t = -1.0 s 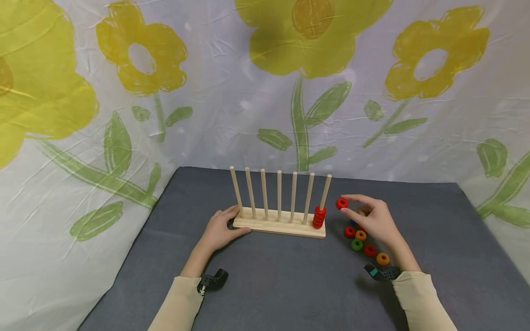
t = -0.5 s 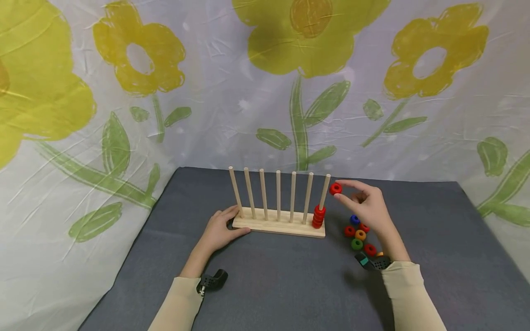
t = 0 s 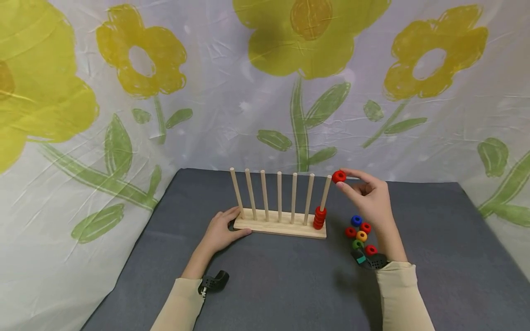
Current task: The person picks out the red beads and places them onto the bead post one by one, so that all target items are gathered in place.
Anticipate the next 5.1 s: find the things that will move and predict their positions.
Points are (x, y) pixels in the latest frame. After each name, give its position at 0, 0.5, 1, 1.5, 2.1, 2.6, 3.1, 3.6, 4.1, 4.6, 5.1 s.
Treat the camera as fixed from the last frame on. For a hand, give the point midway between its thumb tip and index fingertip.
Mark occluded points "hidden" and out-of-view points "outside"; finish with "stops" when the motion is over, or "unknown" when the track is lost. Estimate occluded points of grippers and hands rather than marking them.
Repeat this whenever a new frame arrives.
red wooden bead: (339, 177) (337, 176) (330, 176) (330, 176) (329, 178) (328, 178) (328, 179) (328, 179) (328, 181) (323, 208) (323, 208)
right hand: (332, 178) (331, 177) (323, 177) (323, 177) (322, 179) (321, 180) (322, 180) (321, 180) (321, 183) (320, 188) (322, 187)

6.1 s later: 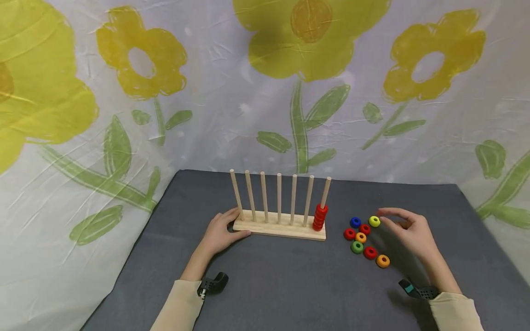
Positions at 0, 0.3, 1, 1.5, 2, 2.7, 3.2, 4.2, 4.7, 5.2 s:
red wooden bead: (364, 230) (364, 230) (364, 230) (364, 230) (364, 230) (364, 229) (365, 230) (369, 228) (371, 227) (373, 221)
right hand: (370, 215) (371, 226) (365, 233) (361, 230) (358, 231) (357, 230) (357, 230) (362, 227) (362, 225) (365, 222)

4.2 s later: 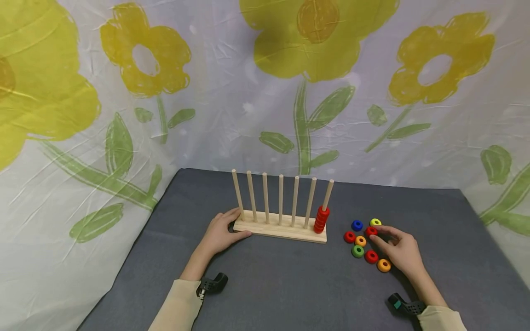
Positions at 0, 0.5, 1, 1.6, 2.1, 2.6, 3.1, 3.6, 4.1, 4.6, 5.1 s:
red wooden bead: (371, 232) (373, 230) (375, 225) (379, 222) (384, 218) (390, 215) (398, 213) (396, 213) (385, 213) (374, 206) (359, 199)
right hand: (363, 230) (364, 228) (367, 225) (370, 221) (374, 219) (381, 216) (389, 213) (387, 213) (376, 213) (366, 208) (351, 200)

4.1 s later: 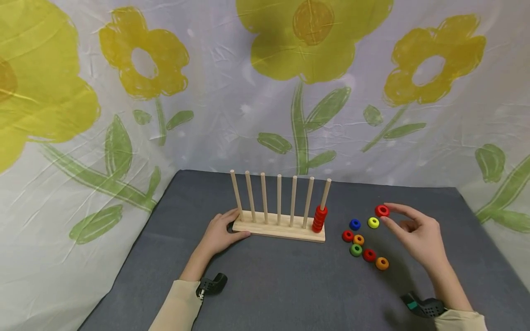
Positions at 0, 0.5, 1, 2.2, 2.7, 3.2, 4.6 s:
red wooden bead: (382, 211) (371, 205) (356, 198) (337, 178) (331, 176) (330, 177) (329, 183)
right hand: (373, 212) (363, 207) (348, 199) (331, 180) (325, 177) (324, 178) (323, 185)

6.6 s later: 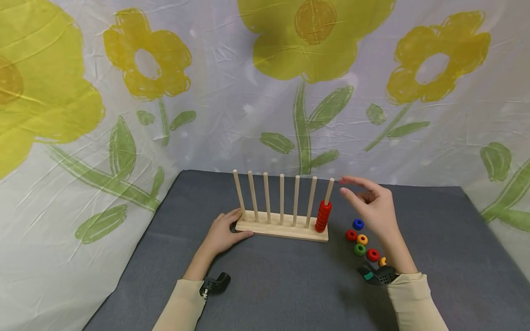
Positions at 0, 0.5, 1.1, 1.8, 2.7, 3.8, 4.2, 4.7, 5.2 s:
orange wooden bead: (383, 262) (383, 262) (383, 262) (383, 262) (384, 268) (382, 273) stops
right hand: (335, 184) (361, 199) (374, 220) (374, 239) (371, 248) (366, 251) stops

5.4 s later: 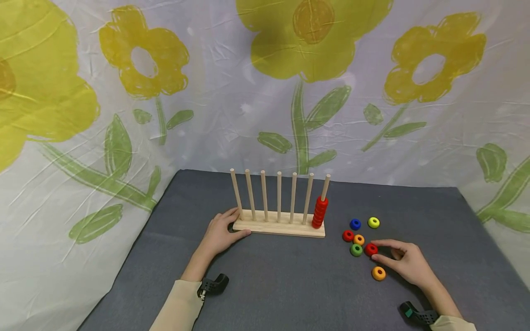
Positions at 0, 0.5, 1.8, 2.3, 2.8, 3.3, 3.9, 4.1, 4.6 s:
red wooden bead: (371, 249) (372, 247) (370, 231) (368, 222) (361, 215) (353, 208) (345, 201) (342, 198) (338, 192)
right hand: (363, 248) (364, 247) (363, 231) (360, 222) (353, 216) (346, 209) (338, 201) (335, 199) (331, 193)

